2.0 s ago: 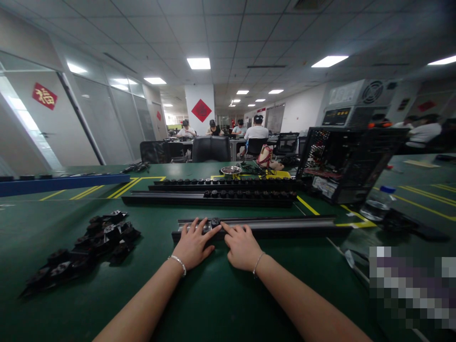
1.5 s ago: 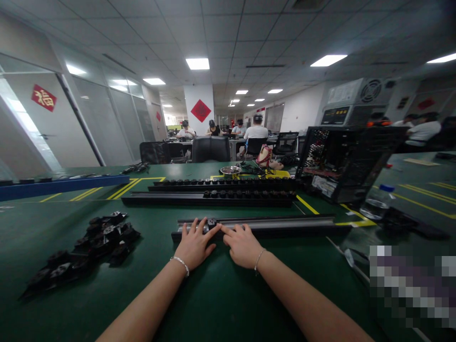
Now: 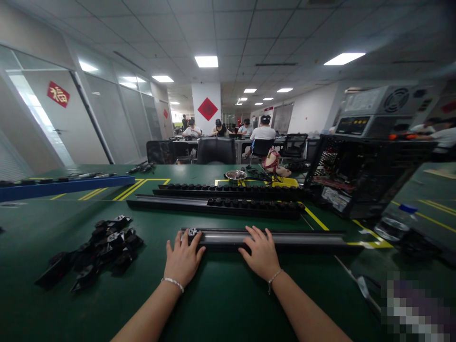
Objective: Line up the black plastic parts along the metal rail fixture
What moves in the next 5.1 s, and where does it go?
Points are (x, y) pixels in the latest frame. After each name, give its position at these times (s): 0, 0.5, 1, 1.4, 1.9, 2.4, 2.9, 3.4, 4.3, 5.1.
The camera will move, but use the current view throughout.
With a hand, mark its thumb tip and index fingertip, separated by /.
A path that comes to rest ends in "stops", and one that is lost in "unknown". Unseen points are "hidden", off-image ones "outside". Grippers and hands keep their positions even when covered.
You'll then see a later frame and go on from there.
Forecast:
black plastic part: (192, 234) (185, 232) (128, 236) (97, 254) hidden hidden hidden hidden hidden hidden
long metal rail with black parts: (213, 204) (213, 204) (213, 204) (213, 204) (213, 205) (217, 201) (220, 216) (241, 250) (232, 233) (246, 236)
left hand: (202, 248)/(199, 233) (192, 238)/(191, 227) (141, 237)/(138, 232) (109, 249)/(101, 250) (186, 203)/(189, 198) (187, 205)/(189, 205) (204, 221)/(206, 219) (230, 260)/(232, 257) (218, 241)/(221, 238) (266, 235)/(264, 226)
right hand: (241, 248)/(243, 246) (240, 245)/(242, 242) (238, 239)/(240, 236) (233, 225)/(234, 222) (253, 216)/(252, 202) (258, 211)/(257, 198) (318, 233)/(307, 213) (354, 267)/(333, 242) (318, 245)/(305, 226) (271, 232)/(266, 224)

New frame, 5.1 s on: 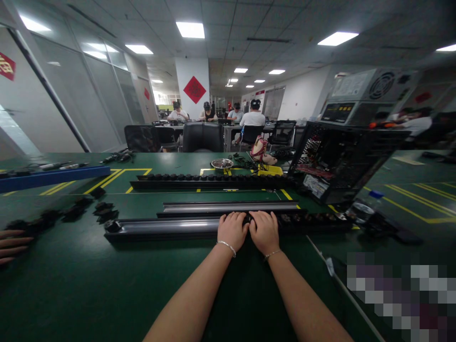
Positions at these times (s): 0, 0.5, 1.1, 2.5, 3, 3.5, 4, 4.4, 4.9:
black plastic part: (244, 219) (238, 221) (222, 221) (208, 222) (204, 222) (201, 222) (196, 223) (194, 222) (191, 223)
left hand: (248, 224)/(246, 215) (239, 222)/(239, 216) (224, 223)/(224, 216) (211, 223)/(207, 216) (208, 223)/(205, 216) (204, 223)/(201, 216) (198, 223)/(195, 216) (196, 223)/(193, 216) (193, 223)/(190, 216)

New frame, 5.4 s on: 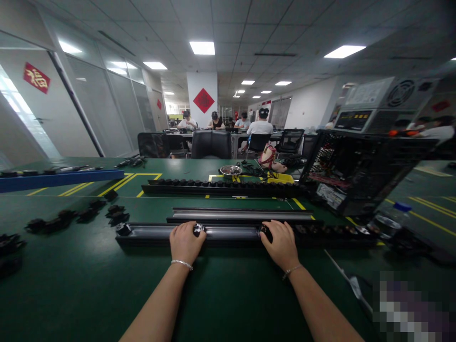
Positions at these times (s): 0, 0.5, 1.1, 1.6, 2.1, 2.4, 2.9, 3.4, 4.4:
black plastic part: (198, 229) (197, 228) (193, 228) (190, 228) (187, 228) (185, 229) (182, 229) (180, 229) (170, 231)
left hand: (201, 229)/(197, 223) (199, 230)/(195, 223) (195, 229)/(191, 223) (192, 229)/(189, 223) (189, 230)/(186, 223) (187, 229)/(184, 223) (185, 229)/(182, 224) (184, 228)/(181, 224) (177, 229)/(169, 230)

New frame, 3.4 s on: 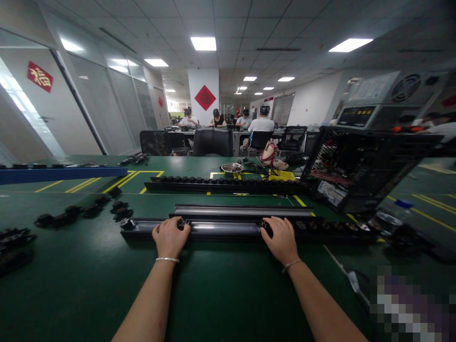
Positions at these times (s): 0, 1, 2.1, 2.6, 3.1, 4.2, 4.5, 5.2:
black plastic part: (182, 224) (172, 226) (161, 227) (156, 226) (149, 226) (141, 228) (139, 227) (137, 226)
left hand: (186, 224)/(182, 220) (179, 225)/(171, 225) (167, 224)/(158, 224) (161, 224)/(153, 223) (155, 224)/(145, 223) (150, 223)/(140, 223) (148, 222)/(138, 223) (144, 223)/(134, 223)

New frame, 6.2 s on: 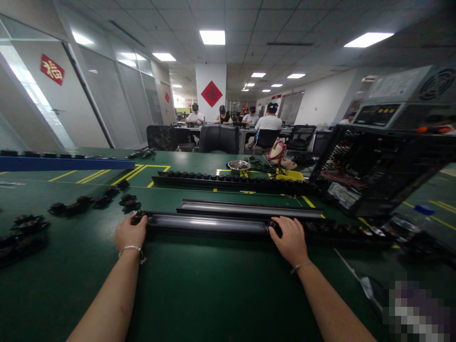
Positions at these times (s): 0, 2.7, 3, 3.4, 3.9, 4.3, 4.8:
black plastic part: (137, 219) (97, 232) (93, 235) stops
left hand: (146, 215)/(136, 215) (109, 226)/(91, 231) (105, 226)/(75, 221) (195, 222)/(192, 209) (228, 238)/(229, 224) stops

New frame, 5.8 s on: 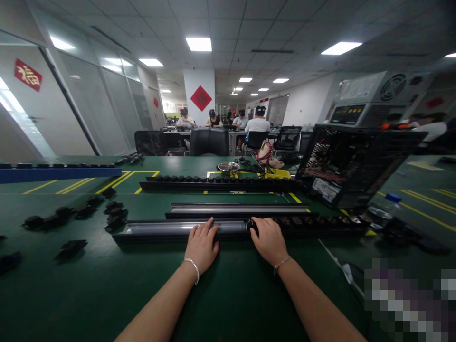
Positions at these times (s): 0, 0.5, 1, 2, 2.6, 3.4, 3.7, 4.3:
black plastic part: (252, 224) (249, 224) (243, 225) (237, 225) (233, 224) (228, 224) (227, 225) (224, 224)
left hand: (216, 241)/(219, 227) (216, 241)/(219, 227) (216, 241)/(219, 228) (217, 241)/(219, 228) (217, 241)/(220, 227) (221, 248)/(227, 235) (222, 249)/(231, 234) (223, 247)/(231, 227)
right hand: (253, 228)/(251, 219) (250, 230)/(248, 218) (246, 234)/(244, 218) (244, 237)/(240, 221) (239, 242)/(236, 221) (238, 244)/(234, 227) (239, 244)/(232, 229) (241, 241)/(229, 223)

